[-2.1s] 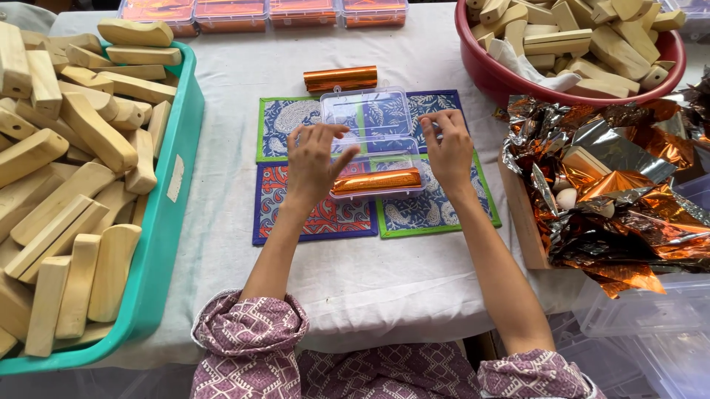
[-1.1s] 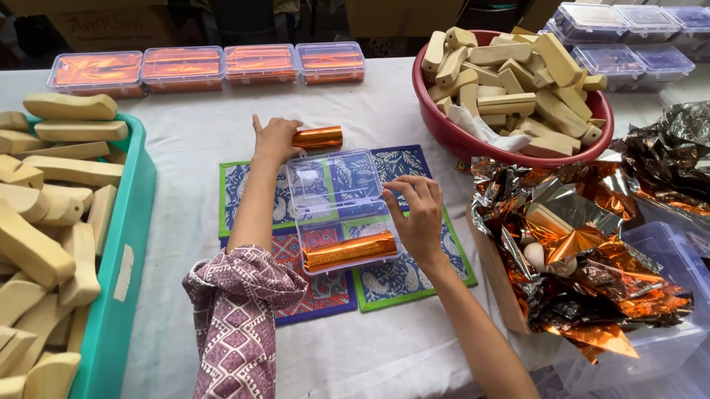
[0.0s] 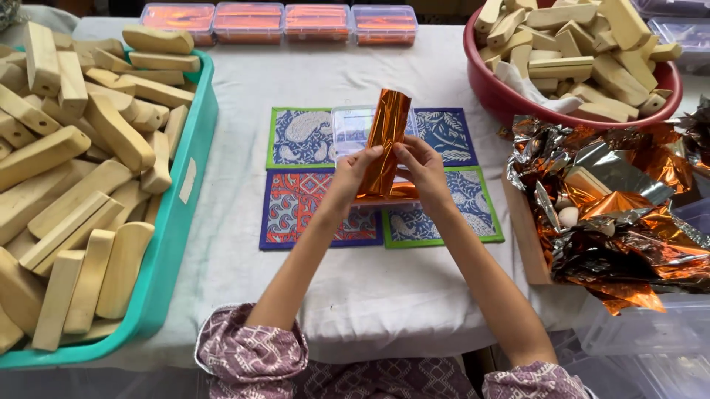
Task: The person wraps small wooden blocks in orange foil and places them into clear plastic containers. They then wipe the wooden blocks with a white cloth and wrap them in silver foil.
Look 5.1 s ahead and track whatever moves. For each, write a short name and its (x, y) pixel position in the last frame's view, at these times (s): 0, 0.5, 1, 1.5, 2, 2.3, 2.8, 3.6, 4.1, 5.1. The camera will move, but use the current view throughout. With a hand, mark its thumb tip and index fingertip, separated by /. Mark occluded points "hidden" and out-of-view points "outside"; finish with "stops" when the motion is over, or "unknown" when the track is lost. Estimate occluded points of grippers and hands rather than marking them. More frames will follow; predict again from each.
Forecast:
orange foil-wrapped roll: (384, 142) (386, 142) (383, 142) (376, 146) (384, 153) (377, 160) (374, 170) (386, 165) stops
left hand: (377, 146)/(389, 152) (389, 155)/(384, 145) (386, 156)/(384, 146) (386, 159)/(371, 146) (371, 153)/(355, 129) (365, 160)/(352, 154) (357, 159)/(347, 157) (369, 168)/(363, 160) (341, 138)/(336, 139) (335, 137)/(340, 135)
right hand: (400, 145)/(393, 136) (401, 145)/(396, 139) (401, 145)/(398, 136) (392, 149)/(391, 140) (400, 148)/(394, 141) (391, 154)/(387, 150) (386, 159)/(383, 157) (419, 144)/(434, 122) (424, 146)/(430, 121) (439, 131)/(431, 124)

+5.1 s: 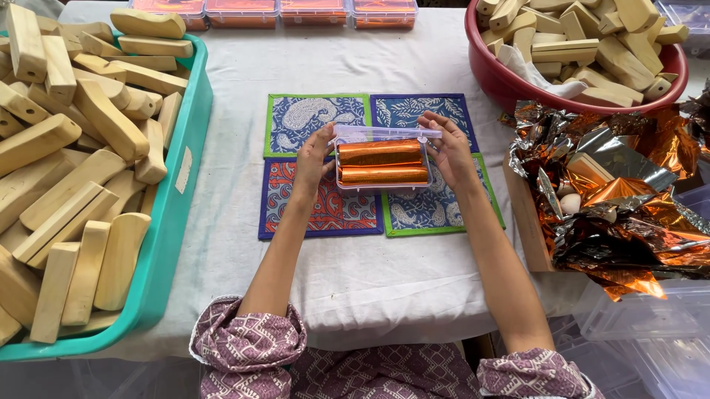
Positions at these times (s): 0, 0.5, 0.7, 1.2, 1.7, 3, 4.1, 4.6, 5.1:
white cloth: (534, 75) (534, 75) (534, 75) (534, 75) (534, 75) (534, 75) (403, 153) (394, 158) (395, 160)
left hand: (329, 129)/(334, 127) (346, 148)/(342, 132) (349, 155)/(341, 131) (360, 164)/(359, 137) (365, 206)/(361, 137) (348, 139)/(323, 110) (347, 134)/(343, 127) (342, 130)/(342, 132) (342, 134)/(336, 138)
right hand: (435, 121)/(427, 114) (420, 138)/(418, 113) (416, 141)/(413, 116) (407, 147)/(396, 140) (407, 202)/(392, 140) (482, 62)/(515, 38) (406, 116)/(407, 104) (394, 147)/(395, 139) (412, 129)/(422, 99)

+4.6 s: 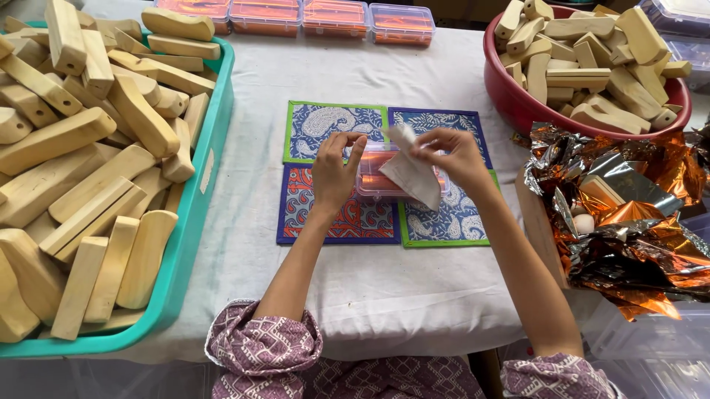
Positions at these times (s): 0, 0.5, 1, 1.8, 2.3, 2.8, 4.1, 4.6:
clear plastic container with hinged lid: (397, 171) (397, 171) (400, 168) (408, 161) (407, 168) (405, 164) (356, 155) (416, 182)
white cloth: (412, 168) (411, 171) (365, 169) (444, 143) (428, 151) (409, 155) (394, 162) (449, 141)
left hand: (364, 139)/(362, 140) (362, 143)/(355, 145) (350, 137)/(342, 133) (386, 158)/(374, 129) (377, 153)/(374, 131) (375, 154)/(371, 135) (332, 133)/(335, 128) (385, 152)/(384, 161)
right hand: (413, 157)/(414, 150) (430, 141)/(442, 112) (355, 179)/(356, 145) (457, 134)/(450, 128) (422, 149)/(442, 119) (396, 163)/(426, 123) (397, 161)/(391, 149) (468, 131)/(448, 145)

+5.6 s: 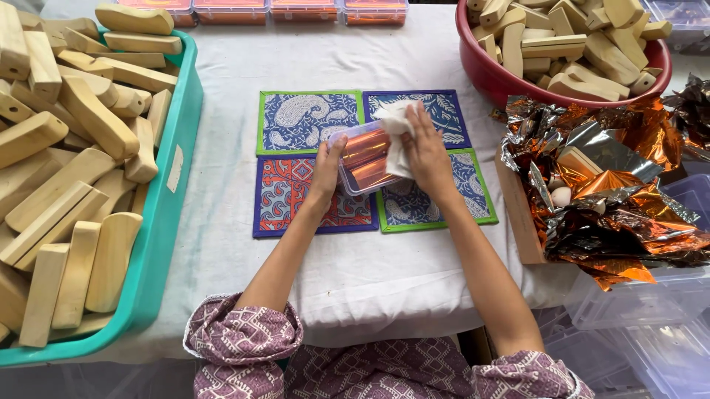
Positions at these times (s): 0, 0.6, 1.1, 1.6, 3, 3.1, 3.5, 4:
clear plastic container with hinged lid: (372, 156) (357, 120) (364, 125) (376, 146) (366, 133) (367, 133) (374, 112) (370, 28)
white cloth: (397, 135) (440, 127) (556, 27) (522, 83) stops
left hand: (342, 137)/(345, 142) (305, 129)/(330, 120) (312, 128)/(332, 122) (326, 132)/(345, 130) (328, 143)/(324, 119) (326, 140)/(316, 121) (321, 133)/(305, 123) (361, 168)/(357, 149)
right hand: (405, 134)/(410, 106) (455, 122)/(457, 110) (506, 61)/(550, 49) (460, 77)/(461, 75) (405, 133)/(400, 127) (405, 135)/(399, 127) (414, 119)/(409, 118) (404, 36)/(403, 48)

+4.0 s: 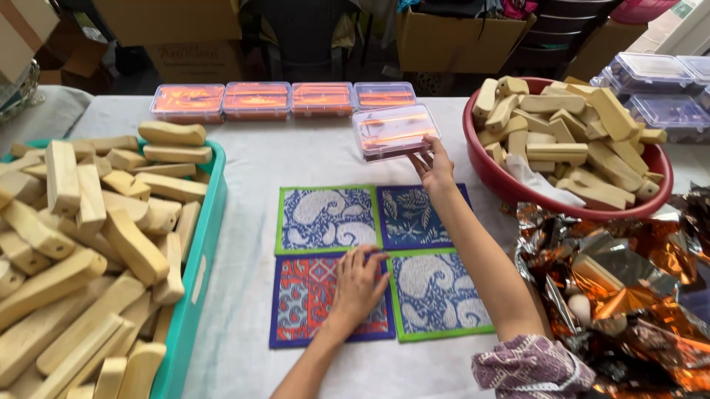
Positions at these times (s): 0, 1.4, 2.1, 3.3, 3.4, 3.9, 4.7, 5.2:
clear plastic container with hinged lid: (396, 132) (455, 109) (448, 107) (441, 93) (434, 100) stops
white cloth: (538, 182) (538, 182) (538, 182) (538, 182) (538, 182) (538, 182) (538, 182) (519, 165)
left hand: (388, 275)/(384, 255) (393, 289)/(389, 268) (396, 293)/(392, 272) (395, 287)/(392, 267) (395, 286)/(391, 267) (390, 277)/(387, 260) (386, 286)/(379, 257) (383, 284)/(376, 255)
right hand: (427, 136)/(425, 144) (474, 112)/(478, 116) (463, 120)/(481, 123) (427, 124)/(436, 109) (430, 120)/(442, 104) (369, 169)/(377, 152) (429, 195)/(429, 183) (544, 183)/(560, 179)

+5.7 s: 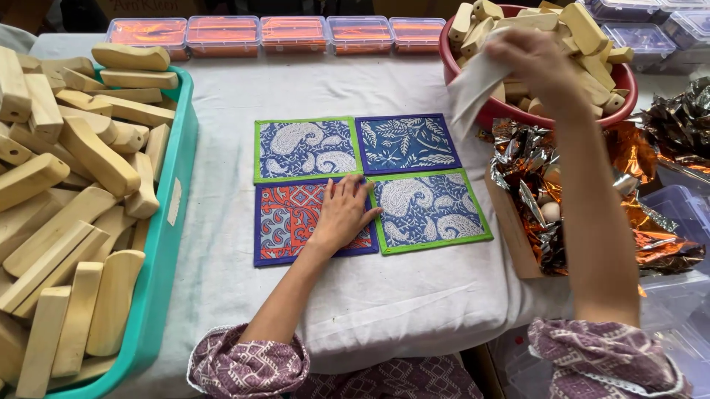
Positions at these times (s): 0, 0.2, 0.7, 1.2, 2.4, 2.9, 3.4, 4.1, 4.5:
white cloth: (478, 83) (384, 140) (379, 193) (378, 195) (348, 155) (366, 169) (389, 133) (342, 184) (354, 177)
small wooden block: (560, 110) (560, 110) (560, 110) (551, 111) (368, 177) (365, 174) (362, 171) (361, 163) (361, 162)
left hand: (382, 209)/(369, 175) (385, 186)/(344, 148) (358, 180)/(353, 165) (362, 182)/(358, 169) (341, 164)/(327, 148) (344, 177)/(328, 156) (344, 184)/(338, 161) (336, 175)/(332, 169) (316, 159)/(318, 150)
right hand: (493, 48)/(485, 50) (411, 95)/(408, 102) (531, 103)/(561, 60) (538, 115)/(566, 91) (362, 150)/(363, 133) (381, 151)/(387, 128) (415, 129)/(405, 130) (338, 192)/(329, 155) (349, 178)/(343, 147)

